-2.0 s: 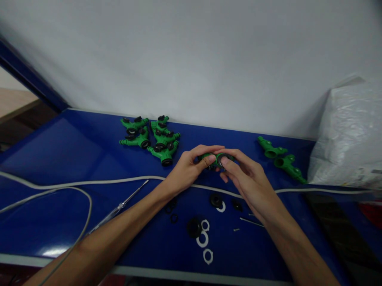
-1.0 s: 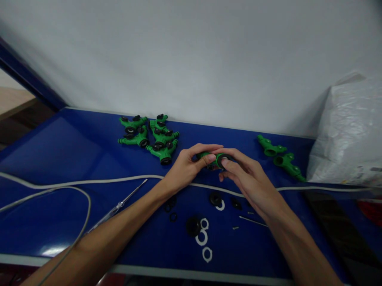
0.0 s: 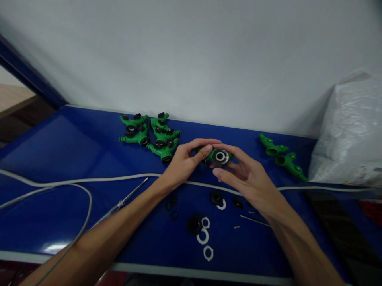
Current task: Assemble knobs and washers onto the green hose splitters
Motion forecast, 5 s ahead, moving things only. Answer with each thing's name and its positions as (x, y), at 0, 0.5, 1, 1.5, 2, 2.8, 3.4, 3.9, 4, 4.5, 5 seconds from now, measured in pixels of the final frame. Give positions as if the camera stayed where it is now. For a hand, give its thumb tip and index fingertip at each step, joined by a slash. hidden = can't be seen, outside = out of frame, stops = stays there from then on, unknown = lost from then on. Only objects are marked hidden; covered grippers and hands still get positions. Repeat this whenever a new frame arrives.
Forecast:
green hose splitter with black fittings: (215, 156) (218, 156) (217, 157) (217, 158) (213, 158) (210, 158) (209, 154) (176, 137) (181, 141) stops
green hose splitter: (272, 147) (272, 147) (272, 147) (272, 147) (272, 147) (272, 147) (272, 147) (272, 147) (272, 147) (271, 145) (225, 148)
left hand: (217, 147)/(222, 146) (215, 158)/(222, 151) (220, 159)/(223, 152) (222, 159)/(223, 153) (216, 159)/(224, 151) (216, 161)/(224, 145) (219, 160)/(221, 147) (201, 139)/(209, 142) (207, 144)/(213, 147) (210, 153)/(214, 155) (228, 161)/(227, 149)
right hand: (215, 169)/(213, 150) (215, 166)/(215, 150) (214, 166)/(214, 152) (215, 165)/(213, 152) (215, 164)/(211, 149) (219, 161)/(214, 151) (215, 163)/(215, 152) (198, 150)/(199, 149) (199, 149)/(198, 151) (263, 149)/(266, 139) (224, 156)/(225, 135)

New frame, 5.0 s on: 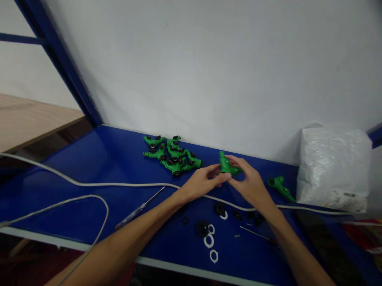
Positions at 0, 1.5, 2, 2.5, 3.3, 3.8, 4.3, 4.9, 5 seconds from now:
green hose splitter: (227, 166) (217, 168) (220, 169) (217, 169) (218, 170) (218, 173) (217, 172) (210, 166) (211, 167)
small black knob: hidden hidden (249, 187) (233, 170) (231, 170) (226, 172) (225, 173) hidden hidden
left hand: (230, 175)/(229, 167) (225, 164)/(218, 169) (225, 166)/(217, 177) (224, 166)/(221, 174) (222, 168)/(220, 169) (227, 172)/(221, 170) (227, 172)/(219, 167) (221, 167)/(214, 163) (222, 169)/(215, 164)
right hand: (227, 173)/(227, 157) (258, 215)/(245, 211) (248, 191)/(240, 182) (236, 172)/(234, 169) (233, 172)/(233, 170) (232, 175)/(228, 173) (232, 178)/(225, 177) (258, 240)/(238, 237) (267, 261)/(237, 247)

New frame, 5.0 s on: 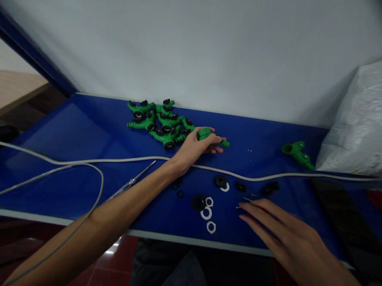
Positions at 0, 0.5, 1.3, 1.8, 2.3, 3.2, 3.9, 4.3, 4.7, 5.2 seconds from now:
green hose splitter: (208, 136) (213, 140) (214, 145) stops
small metal screw: (238, 207) (234, 184) (228, 149) (226, 148) (228, 150) (224, 152) hidden hidden hidden hidden
red-handled screwdriver: (249, 200) (249, 200) (249, 200) (249, 200) (249, 200) (249, 200) (249, 200) (255, 194) (266, 183) (282, 167)
left hand: (222, 137)/(214, 131) (225, 144)/(220, 136) (225, 147)/(224, 140) (225, 146)/(223, 139) (224, 145)/(222, 139) (224, 148)/(222, 140) (233, 145)/(220, 140) (233, 146)/(220, 140) (231, 152)/(219, 142) (232, 146)/(225, 143)
right hand: (268, 232)/(235, 219) (262, 231)/(234, 216) (226, 149)/(228, 150) (225, 148)/(227, 150) (228, 147)/(228, 150) (225, 149)/(227, 149) (268, 192)/(264, 182) unknown

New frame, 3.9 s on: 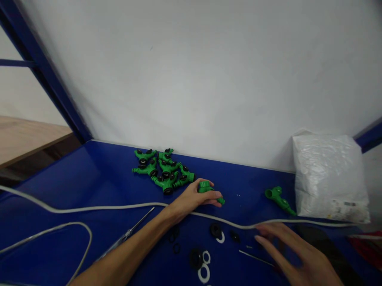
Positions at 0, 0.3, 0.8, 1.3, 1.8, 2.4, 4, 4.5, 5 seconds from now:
small black knob: hidden hidden hidden (221, 197) (216, 195) (216, 196) (214, 194) stops
red-handled screwdriver: (269, 264) (265, 252) (260, 234) (254, 215) (236, 209) (235, 208) hidden hidden hidden
left hand: (223, 192)/(213, 185) (223, 192)/(213, 185) (222, 198)/(213, 187) (222, 193)/(217, 189) (213, 179)/(215, 190) (214, 180)/(216, 190) (209, 180)/(213, 186) stops

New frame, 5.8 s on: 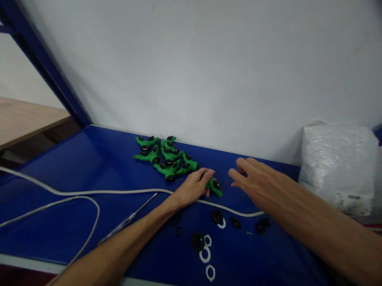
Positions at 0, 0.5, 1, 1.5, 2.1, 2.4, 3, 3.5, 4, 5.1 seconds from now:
red-handled screwdriver: (232, 183) (234, 183) (239, 185) (233, 186) (234, 187) (230, 183) (230, 183) (236, 184) stops
right hand: (247, 177)/(233, 179) (247, 181)/(236, 183) (266, 193)/(238, 185) (270, 202)/(237, 187) (257, 193)/(243, 196) (254, 190)/(235, 188) (252, 188)/(235, 188) (246, 187)/(243, 195) (257, 191)/(239, 193) (247, 187)/(242, 195)

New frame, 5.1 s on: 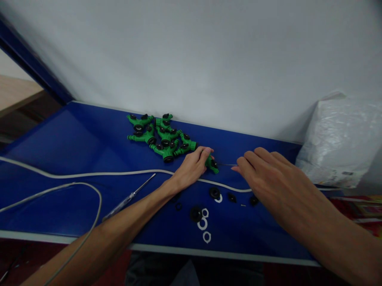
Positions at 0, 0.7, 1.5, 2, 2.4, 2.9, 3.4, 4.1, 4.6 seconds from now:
right hand: (248, 168)/(241, 176) (259, 173)/(235, 175) (257, 173)/(235, 172) (253, 175)/(237, 176) (257, 172)/(234, 166) (262, 176)/(240, 173) (250, 170)/(232, 168) (246, 162)/(243, 165) (261, 167)/(237, 163)

